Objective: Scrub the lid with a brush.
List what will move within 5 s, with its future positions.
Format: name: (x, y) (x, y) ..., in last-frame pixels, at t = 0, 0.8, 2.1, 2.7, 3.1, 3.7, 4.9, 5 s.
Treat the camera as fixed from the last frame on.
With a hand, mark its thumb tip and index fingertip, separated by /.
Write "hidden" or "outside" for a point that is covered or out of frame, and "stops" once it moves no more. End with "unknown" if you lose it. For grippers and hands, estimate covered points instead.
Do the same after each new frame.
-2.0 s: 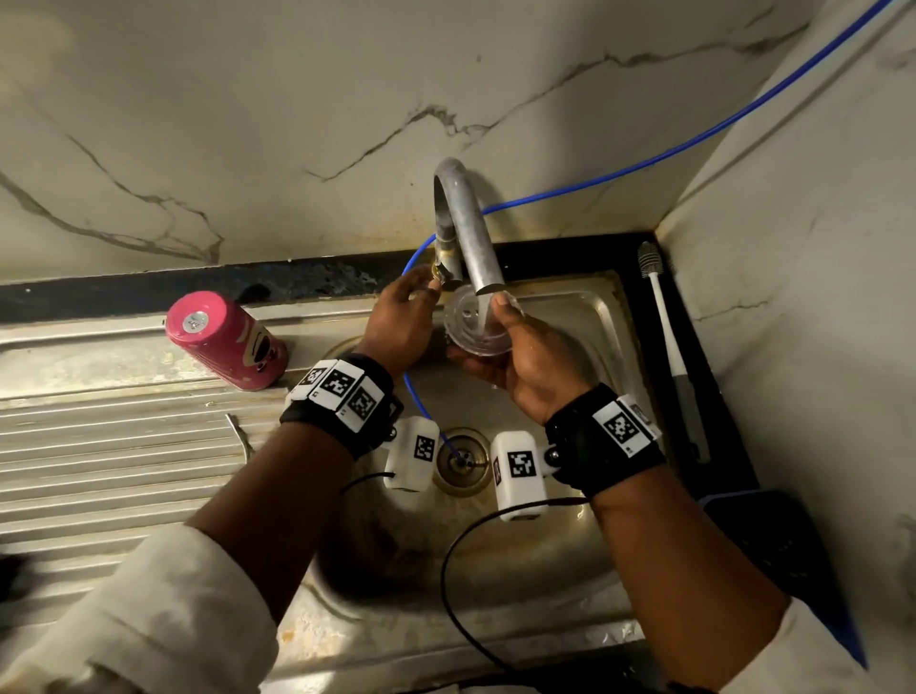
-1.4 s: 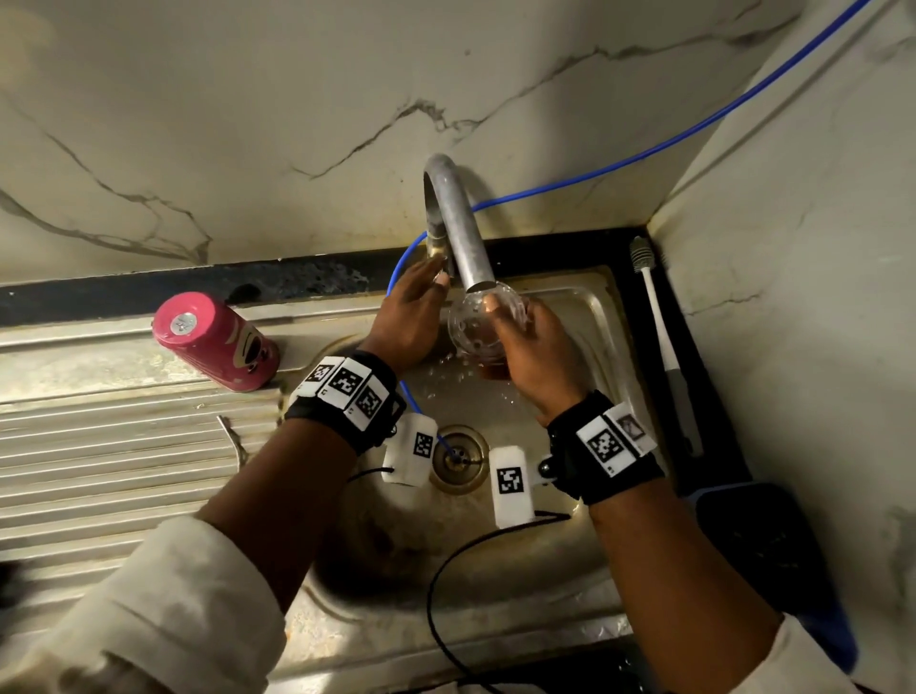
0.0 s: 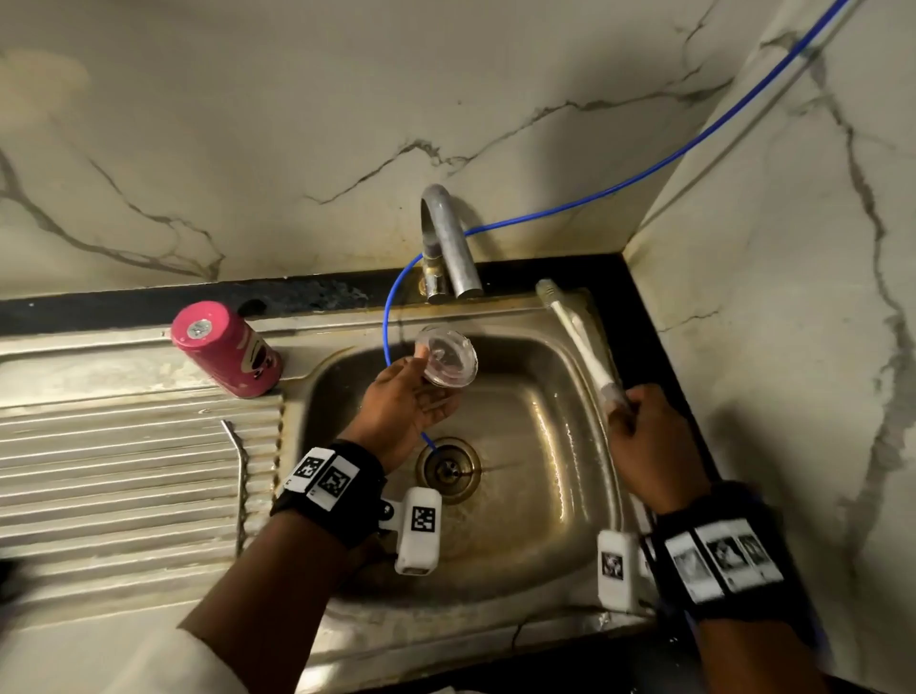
clear round plastic lid: (447, 358) (382, 348) (379, 356) (360, 347) (391, 341) (364, 338) (382, 337) (368, 339)
white bottle brush with grey handle: (591, 361) (458, 428) (431, 419) (426, 426) (461, 405) (441, 429) (471, 420) (462, 432)
left hand: (421, 353)/(441, 357) (365, 352)/(380, 351) (368, 351)/(388, 347) (354, 348)/(374, 361) (382, 352)/(394, 359) (344, 348)/(360, 334) (358, 354)/(381, 336) (349, 353)/(372, 337)
right hand: (613, 405)/(621, 407) (511, 489)/(491, 442) (475, 485)/(463, 418) (473, 495)/(461, 429) (497, 453)/(488, 400) (479, 492)/(470, 428) (501, 482)/(495, 423) (494, 507)/(489, 443)

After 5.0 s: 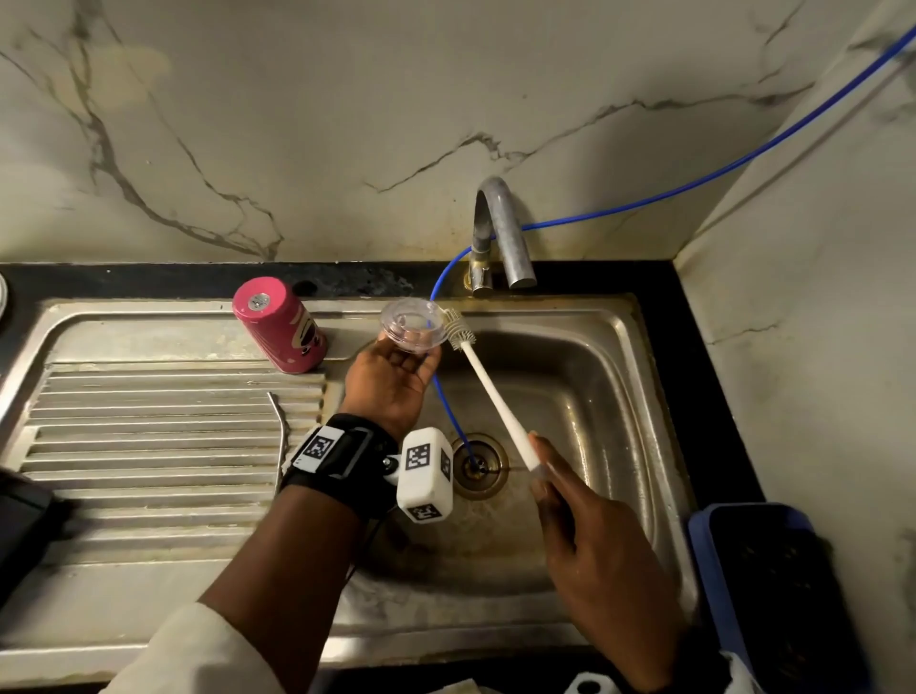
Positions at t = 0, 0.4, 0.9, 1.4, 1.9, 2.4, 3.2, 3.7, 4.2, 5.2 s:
clear round plastic lid: (414, 325) (428, 324) (416, 326) (430, 325) (431, 329) (401, 321) (413, 320) (413, 321) (434, 317) (457, 329)
white bottle brush with grey handle: (508, 416) (508, 403) (491, 408) (509, 396) (505, 402) (490, 416) (500, 419) (502, 413) (525, 409) (525, 390)
left hand: (395, 337)/(417, 324) (401, 332)/(424, 324) (402, 331)/(416, 325) (409, 325)/(426, 320) (423, 317)/(437, 326) (399, 324)/(418, 319) (399, 329)/(408, 318) (405, 329)/(414, 317) (412, 326)/(427, 317) (431, 335)/(446, 326)
right hand: (530, 498)/(530, 434) (534, 490)/(535, 420) (519, 489)/(512, 426) (547, 475)/(541, 409) (534, 482)/(532, 411) (520, 505)/(523, 434) (529, 486)/(525, 424) (527, 483)/(530, 423) (550, 467)/(545, 414) (546, 452)/(546, 395)

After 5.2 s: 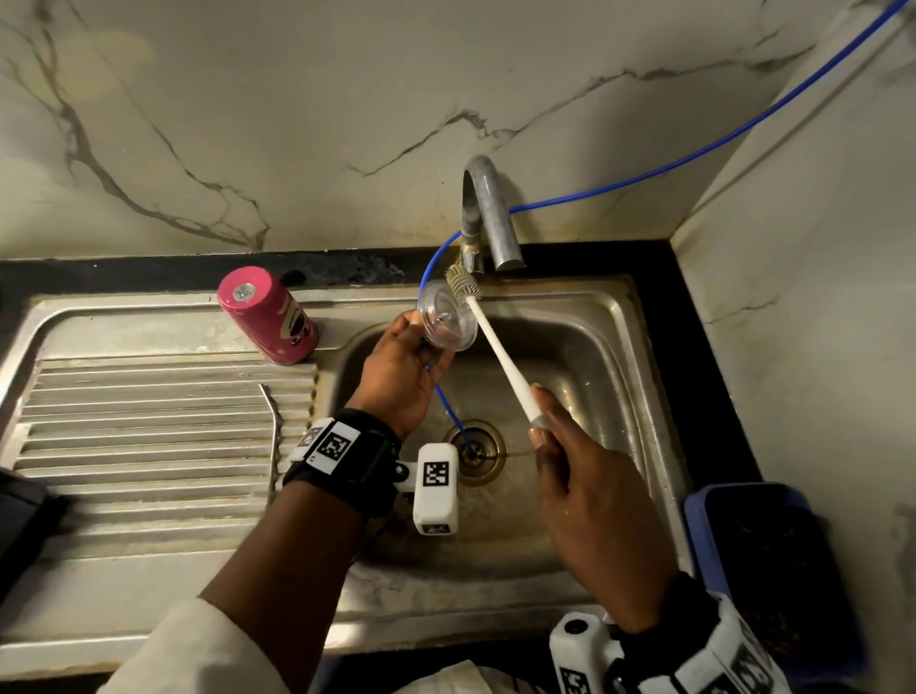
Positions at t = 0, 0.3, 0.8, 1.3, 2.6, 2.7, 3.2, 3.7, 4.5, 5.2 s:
clear round plastic lid: (447, 315) (446, 316) (445, 327) (449, 330) (407, 322) (430, 338) (414, 334) (436, 324) (456, 320) (449, 317)
white bottle brush with grey handle: (514, 375) (515, 375) (516, 379) (513, 380) (486, 413) (490, 396) (516, 431) (558, 423) (558, 387) (568, 401)
left hand: (420, 322)/(436, 313) (420, 323)/(435, 313) (438, 334)/(442, 348) (441, 336)/(446, 349) (401, 313)/(421, 331) (418, 321)/(438, 339) (417, 342)/(433, 341) (436, 329)/(439, 318) (444, 327)/(448, 317) (433, 322)/(444, 314)
right hand: (535, 437)/(535, 380) (539, 435)/(535, 380) (538, 437)/(531, 381) (529, 431)/(526, 375) (515, 484)/(515, 411) (519, 460)/(520, 393) (557, 511)/(555, 434) (596, 489)/(583, 422) (588, 439)/(578, 385) (601, 459)/(587, 404)

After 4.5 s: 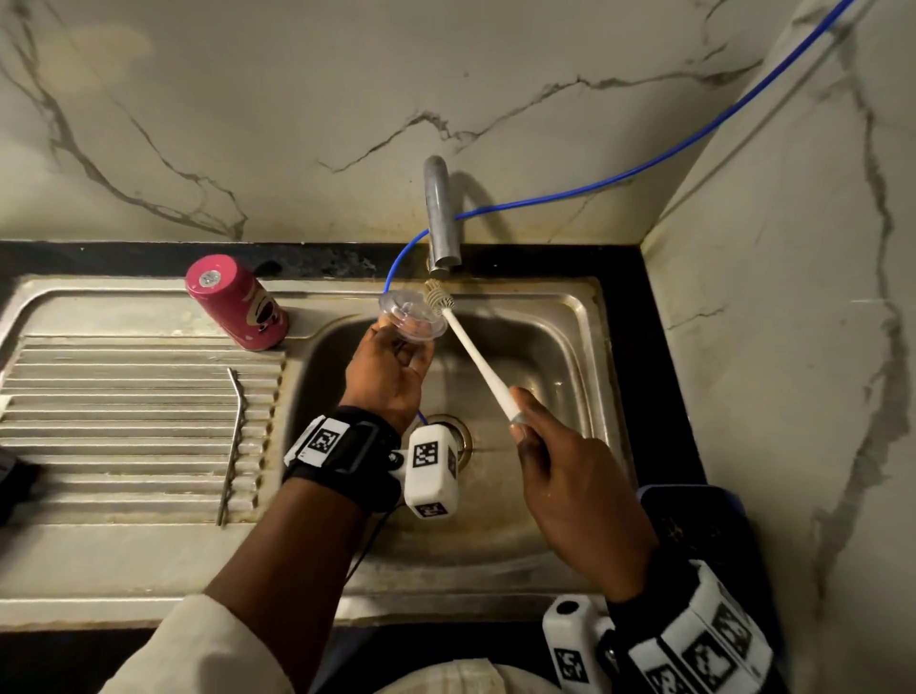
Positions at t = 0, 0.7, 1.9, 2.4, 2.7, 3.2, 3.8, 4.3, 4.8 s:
clear round plastic lid: (412, 315) (404, 311) (420, 323) (415, 326) (433, 330) (422, 326) (395, 318) (408, 340) (390, 337)
white bottle brush with grey handle: (492, 381) (499, 395) (491, 383) (489, 387) (495, 368) (493, 370) (490, 401) (506, 368) (486, 414)
left hand: (398, 320)/(407, 311) (387, 315)/(402, 309) (398, 323)/(409, 314) (400, 319)/(417, 334) (426, 320)/(434, 343) (408, 319)/(422, 333) (381, 318)/(393, 308) (394, 301)/(411, 315) (379, 301)/(401, 322)
right hand: (516, 432)/(513, 380) (524, 451)/(518, 398) (514, 439)/(512, 382) (514, 442)/(510, 384) (514, 417)/(514, 360) (518, 410)/(514, 364) (516, 452)/(512, 402) (510, 416)/(510, 415) (528, 480)/(510, 424)

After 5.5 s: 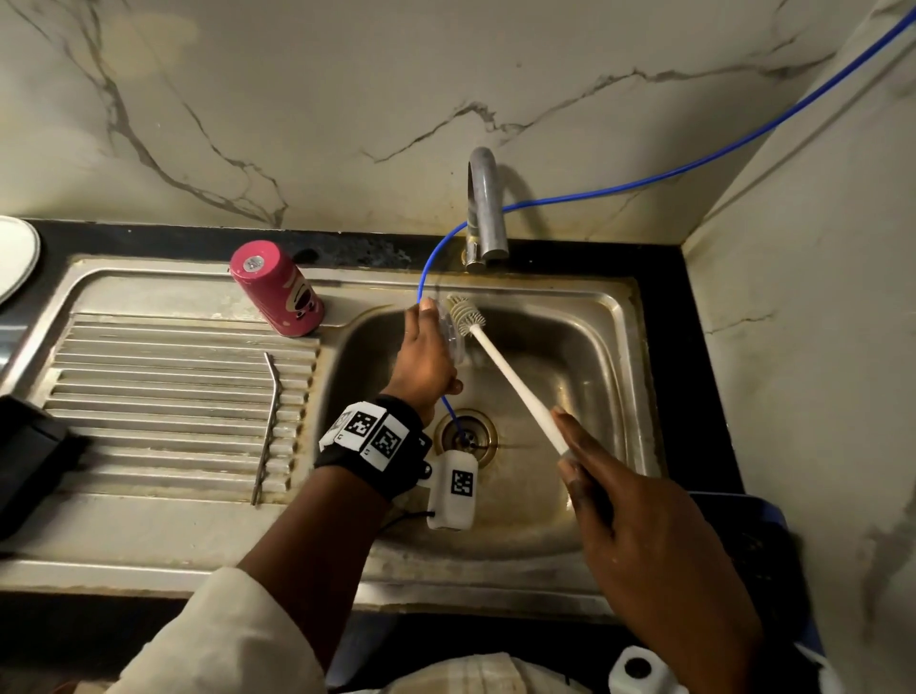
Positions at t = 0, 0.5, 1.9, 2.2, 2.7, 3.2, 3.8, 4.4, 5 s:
clear round plastic lid: (449, 335) (456, 332) (432, 330) (439, 328) (442, 344) (446, 338) (427, 334) (448, 347) (456, 354)
white bottle brush with grey handle: (527, 396) (521, 391) (525, 415) (525, 400) (516, 398) (521, 395) (517, 411) (516, 404) (521, 399)
left hand: (425, 298)/(437, 299) (434, 296)/(447, 303) (412, 288)/(436, 323) (416, 288)/(434, 317) (421, 304)/(451, 338) (429, 299)/(439, 319) (414, 285)/(433, 329) (416, 289)/(448, 323) (428, 300)/(451, 324)
right hand: (561, 475)/(546, 405) (545, 469)/(538, 396) (564, 496)/(549, 419) (560, 482)/(547, 411) (553, 476)/(538, 409) (547, 471)/(534, 400) (551, 493)/(535, 418) (549, 483)/(536, 411) (554, 476)/(542, 403)

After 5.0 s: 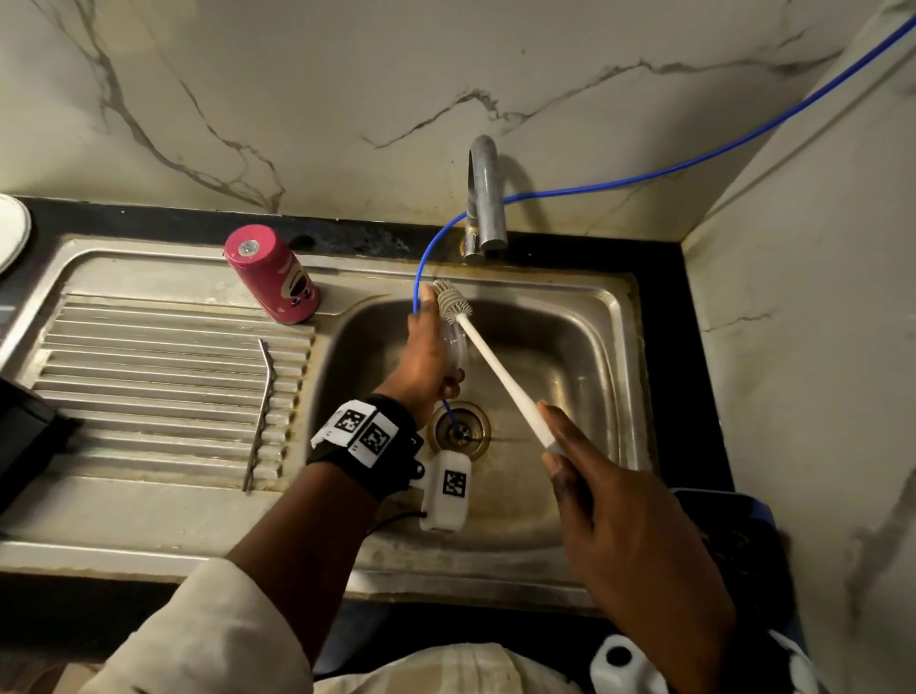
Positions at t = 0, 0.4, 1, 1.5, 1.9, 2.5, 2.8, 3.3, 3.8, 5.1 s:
clear round plastic lid: (452, 345) (423, 324) (445, 343) (442, 340) (427, 321) (453, 342) (418, 335) (420, 320) (411, 324) (447, 329)
white bottle brush with grey handle: (515, 391) (506, 406) (513, 391) (512, 396) (512, 401) (516, 387) (503, 417) (507, 399) (499, 412) (532, 393)
left hand: (425, 289)/(448, 316) (393, 281)/(446, 323) (418, 296)/(447, 324) (406, 290)/(449, 318) (394, 283)/(416, 294) (417, 296)/(435, 315) (387, 314)/(414, 331) (389, 303)/(409, 309) (380, 311)/(405, 318) (436, 310)/(436, 322)
right hand: (546, 469)/(537, 396) (539, 493)/(529, 414) (545, 470)/(534, 400) (545, 490)/(534, 408) (547, 495)/(534, 412) (537, 471)/(525, 395) (539, 505)/(535, 421) (537, 484)/(525, 409) (531, 493)/(517, 417) (559, 455)/(552, 389)

